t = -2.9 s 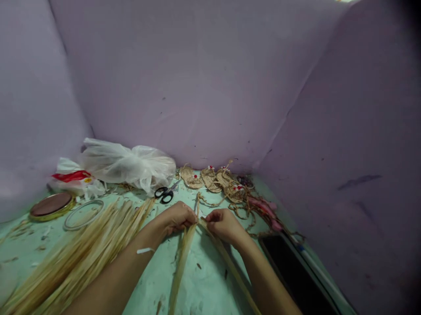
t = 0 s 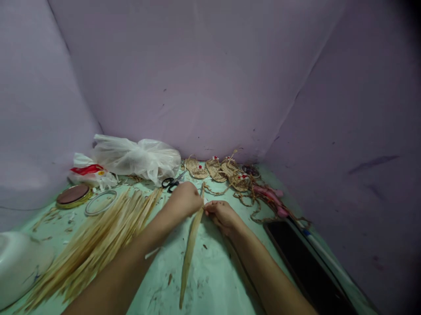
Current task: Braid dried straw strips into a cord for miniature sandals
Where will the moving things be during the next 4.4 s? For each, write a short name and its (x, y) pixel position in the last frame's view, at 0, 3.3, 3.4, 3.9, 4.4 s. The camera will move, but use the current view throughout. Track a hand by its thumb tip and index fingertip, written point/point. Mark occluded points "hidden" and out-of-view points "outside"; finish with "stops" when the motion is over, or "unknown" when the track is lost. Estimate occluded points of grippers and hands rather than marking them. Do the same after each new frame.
left hand: (202, 207)/(202, 209) (209, 207)/(211, 214) (208, 212)/(208, 216) (208, 214)/(209, 217) unknown
right hand: (206, 209)/(207, 212) (208, 210)/(210, 212) (209, 212)/(210, 212) (214, 212)/(212, 214) (209, 222)/(208, 223)

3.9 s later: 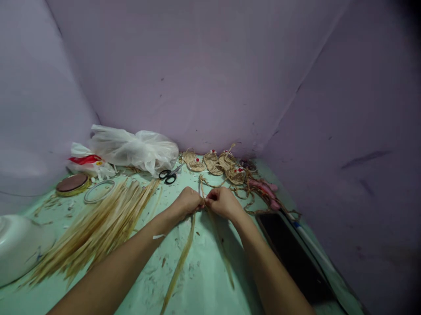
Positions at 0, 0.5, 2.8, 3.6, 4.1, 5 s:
right hand: (208, 202)/(206, 204) (202, 211)/(202, 211) (203, 204)/(203, 204) (203, 206)/(203, 206) (200, 214)/(197, 211) (200, 205)/(202, 207)

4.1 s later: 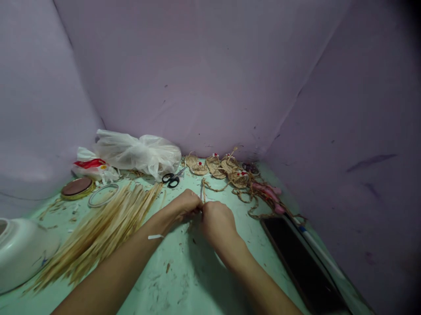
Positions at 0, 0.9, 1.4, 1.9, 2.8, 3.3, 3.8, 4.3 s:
dried straw strip: hidden hidden hidden (137, 215) (175, 220) (169, 221) (170, 223) (173, 224)
left hand: (200, 210)/(199, 207) (199, 211)/(198, 212) (186, 203)/(185, 206) (148, 189)/(150, 188) (194, 209)/(194, 211) (196, 205)/(195, 207) (188, 210)/(191, 212) (193, 211)/(194, 212)
right hand: (205, 219)/(202, 216) (204, 210)/(206, 212) stops

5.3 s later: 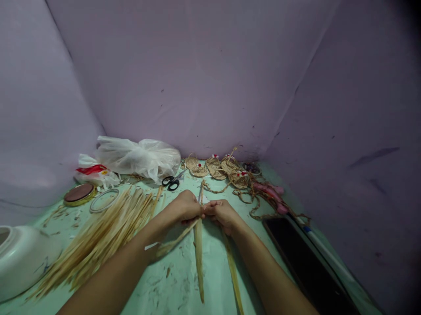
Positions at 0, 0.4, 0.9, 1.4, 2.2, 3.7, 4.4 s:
dried straw strip: (176, 240) (222, 249) (224, 246) (223, 247) (229, 259) hidden hidden
right hand: (204, 211)/(203, 212) (205, 212)/(203, 213) (201, 208)/(204, 213) (205, 209)/(206, 214) (198, 224)/(197, 226) (203, 216)/(202, 215) (206, 215)/(204, 219)

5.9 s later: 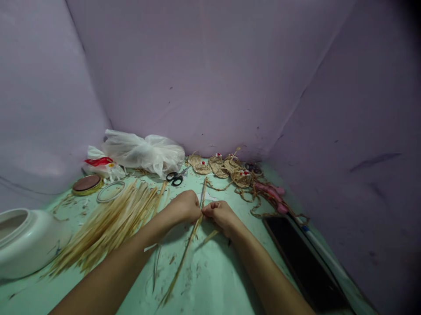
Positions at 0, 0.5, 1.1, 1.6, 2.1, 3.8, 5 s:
right hand: (204, 214)/(204, 217) (207, 216)/(206, 215) (205, 216)/(209, 218) (203, 212)/(206, 218) (202, 212)/(206, 218) (197, 232)/(194, 230) (203, 216)/(205, 219)

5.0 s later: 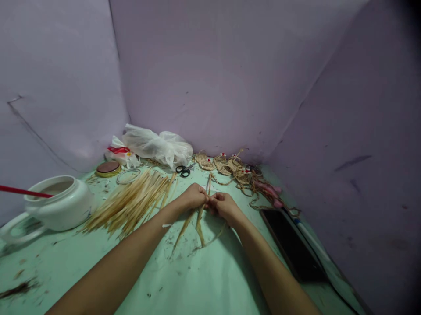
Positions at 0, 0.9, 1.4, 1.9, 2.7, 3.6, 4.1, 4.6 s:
left hand: (207, 203)/(207, 207) (216, 217)/(214, 209) (211, 204)/(211, 207) unknown
right hand: (209, 200)/(210, 203) (212, 204)/(211, 203) (211, 201)/(214, 204) (215, 204)/(216, 208) (219, 197)/(218, 197) (212, 206)/(213, 206) (209, 207)/(209, 207) (218, 208)/(216, 207)

